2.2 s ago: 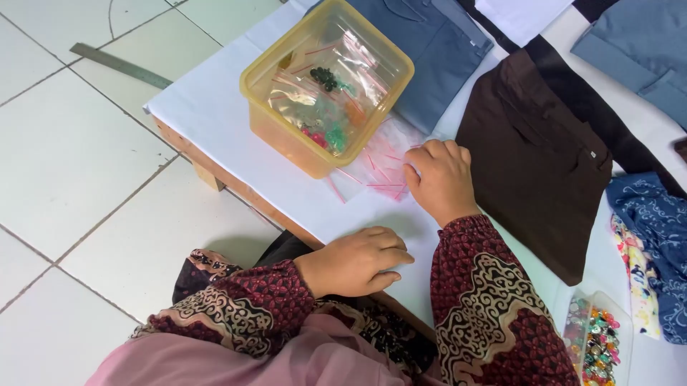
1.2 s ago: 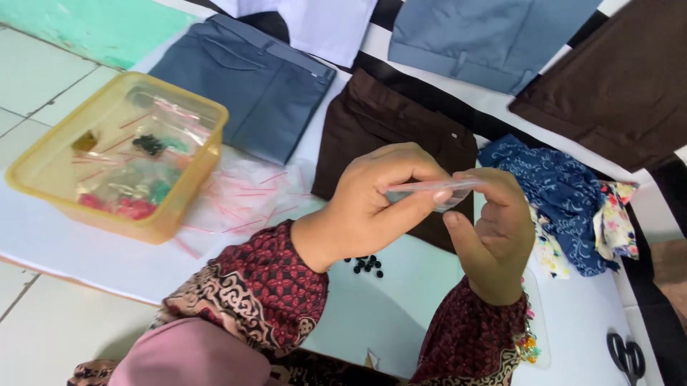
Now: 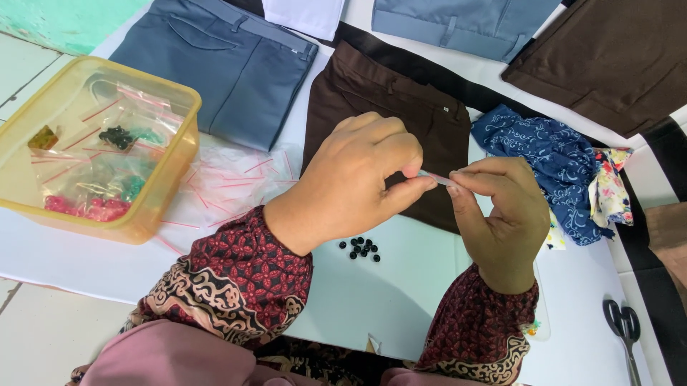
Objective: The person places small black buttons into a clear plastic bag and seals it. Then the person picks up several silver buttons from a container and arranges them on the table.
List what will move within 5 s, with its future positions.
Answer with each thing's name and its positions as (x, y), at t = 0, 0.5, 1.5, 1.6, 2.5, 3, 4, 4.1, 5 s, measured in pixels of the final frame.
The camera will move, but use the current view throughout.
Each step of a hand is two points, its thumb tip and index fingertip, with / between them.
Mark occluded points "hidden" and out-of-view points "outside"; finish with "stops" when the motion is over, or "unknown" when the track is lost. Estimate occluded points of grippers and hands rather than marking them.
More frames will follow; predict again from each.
small clear zip bag: (432, 177) (421, 154) (423, 164) (422, 159) (444, 164) (447, 165) (432, 168) (432, 167) (431, 183)
left hand: (434, 179)/(402, 179) (439, 181)/(425, 179) (424, 175)/(413, 180) (414, 176)/(405, 183) (412, 142)/(415, 110) (414, 171)/(426, 129) (410, 138)/(403, 150) (407, 137)/(405, 146) (436, 201)/(456, 150)
right hand: (453, 178)/(455, 180) (440, 178)/(443, 192) (434, 174)/(435, 193) (448, 172)/(448, 184) (471, 169)/(468, 179) (482, 168)/(480, 176) (467, 164)/(460, 181) (467, 166)/(458, 183) (445, 171)/(448, 192)

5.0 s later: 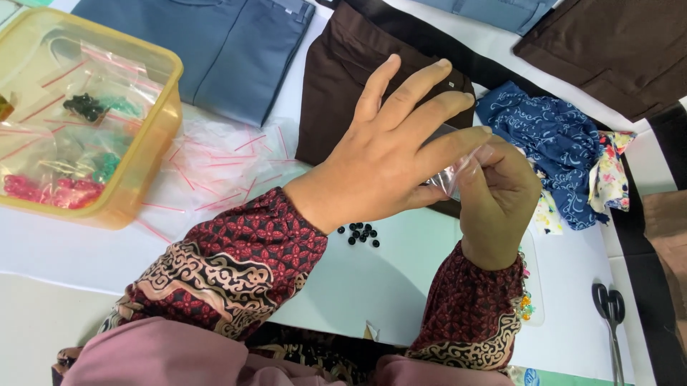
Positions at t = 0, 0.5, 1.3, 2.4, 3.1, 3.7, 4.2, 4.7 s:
small clear zip bag: (449, 167) (446, 171) (449, 168) (443, 174) (353, 194) (358, 201) stops
pinch of small black buttons: hidden hidden hidden hidden (374, 233) (374, 234) (396, 213) (348, 201)
left hand: (450, 187)/(483, 131) (463, 180)/(478, 139) (452, 177)/(477, 141) (436, 181)/(473, 134) (361, 219)/(368, 177) (362, 220)/(371, 184) (359, 225)/(371, 187) (366, 223)/(376, 179)
right hand: (465, 154)/(466, 178) (464, 155)/(467, 178) (465, 160)/(467, 173) (462, 158)/(467, 170) (379, 245)/(378, 228) (376, 241)/(376, 235) (395, 217)/(393, 206) (389, 213)/(390, 200)

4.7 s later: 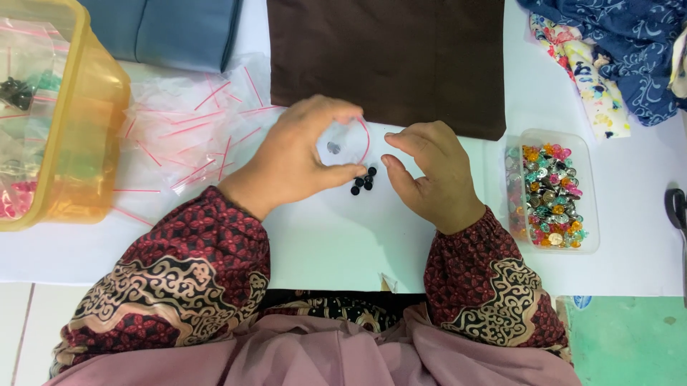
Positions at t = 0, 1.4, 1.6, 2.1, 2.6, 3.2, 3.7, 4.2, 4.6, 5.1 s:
small clear zip bag: (343, 142) (337, 118) (336, 117) (351, 129) (357, 159) (357, 165) (306, 90) (341, 121) (359, 156) (332, 110)
small black button: hidden hidden hidden (382, 181) (373, 175) (362, 167) hidden hidden hidden hidden
left hand: (361, 169)/(362, 112) (351, 144)/(340, 86) (353, 147)/(337, 85) (359, 152)/(351, 101) (367, 179)/(373, 134) (368, 187)/(375, 140) (323, 110)/(298, 62) (354, 143)/(341, 92) (368, 175)/(372, 131) (342, 131)/(327, 83)
right hand: (387, 152)/(385, 137) (383, 159)/(378, 148) (368, 184)/(363, 166) (379, 181)/(384, 189) (398, 169)/(399, 164) (389, 158)/(382, 157) (369, 172)/(350, 170) (381, 154)/(372, 149) (391, 161)/(389, 154) (355, 181)/(350, 170)

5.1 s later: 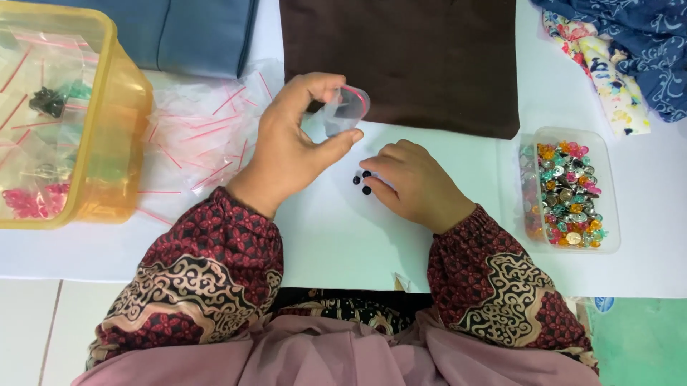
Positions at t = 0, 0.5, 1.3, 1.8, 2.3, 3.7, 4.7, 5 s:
small clear zip bag: (345, 110) (349, 131) (324, 98) (346, 127) (367, 165) (338, 121) (329, 106) (355, 138)
left hand: (354, 131)/(340, 85) (363, 147)/(357, 106) (343, 121)/(322, 70) (358, 145)/(349, 102) (374, 186)/(380, 140) (351, 140)/(338, 94) (344, 127)/(323, 82) (362, 159)/(354, 109)
right hand: (367, 181)/(362, 170) (366, 173)/(363, 175) (387, 158)/(383, 149) (375, 187)/(371, 186) (402, 165)/(395, 163) (368, 189)/(365, 183) (398, 160)/(402, 144) (381, 170)/(379, 158)

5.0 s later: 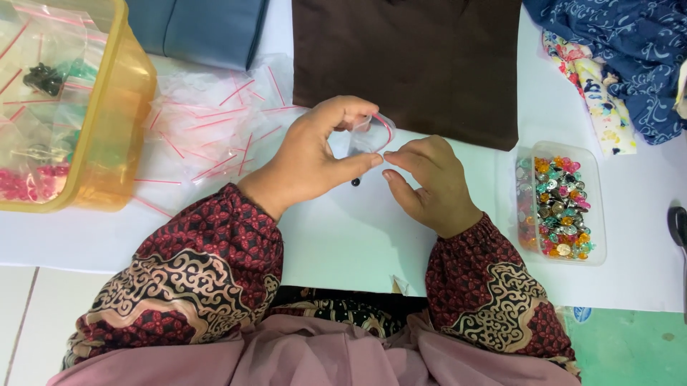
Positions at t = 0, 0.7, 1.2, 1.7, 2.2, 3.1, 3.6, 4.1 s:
small clear zip bag: (370, 135) (365, 123) (365, 123) (369, 137) (376, 164) (390, 142) (388, 134) (392, 127)
small black button: (355, 182) hidden hidden hidden (395, 163) hidden hidden hidden
left hand: (375, 156)/(372, 107) (372, 148)/(367, 98) (373, 144)/(367, 98) (377, 157)/(377, 112) (385, 184)/(393, 142) (379, 147)/(375, 117) (371, 145)/(375, 145) (380, 165)/(383, 142)
right hand: (390, 169)/(390, 158) (355, 189)/(346, 184) (374, 178)/(370, 184) (423, 165)/(416, 163) (406, 166)/(402, 164) (397, 153)/(397, 161) (383, 170)/(400, 134) (388, 163)/(397, 133)

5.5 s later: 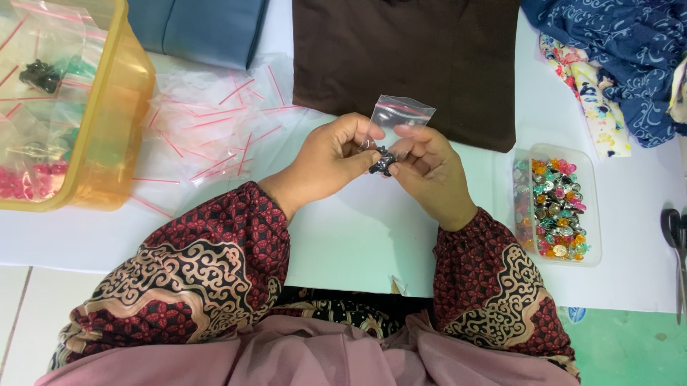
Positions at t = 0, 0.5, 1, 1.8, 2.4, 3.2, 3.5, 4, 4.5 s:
small clear zip bag: (395, 131) (397, 123) (402, 131) (395, 138) (398, 151) (394, 154) (395, 150) (389, 153) (389, 166)
right hand: (392, 170)/(399, 130) (394, 169)/(403, 126) (402, 169)/(409, 127) (398, 176)/(401, 143) (395, 163)/(393, 158) (395, 161)/(393, 156) (397, 159)/(396, 155) (396, 161)/(396, 158) (396, 165)/(398, 160)

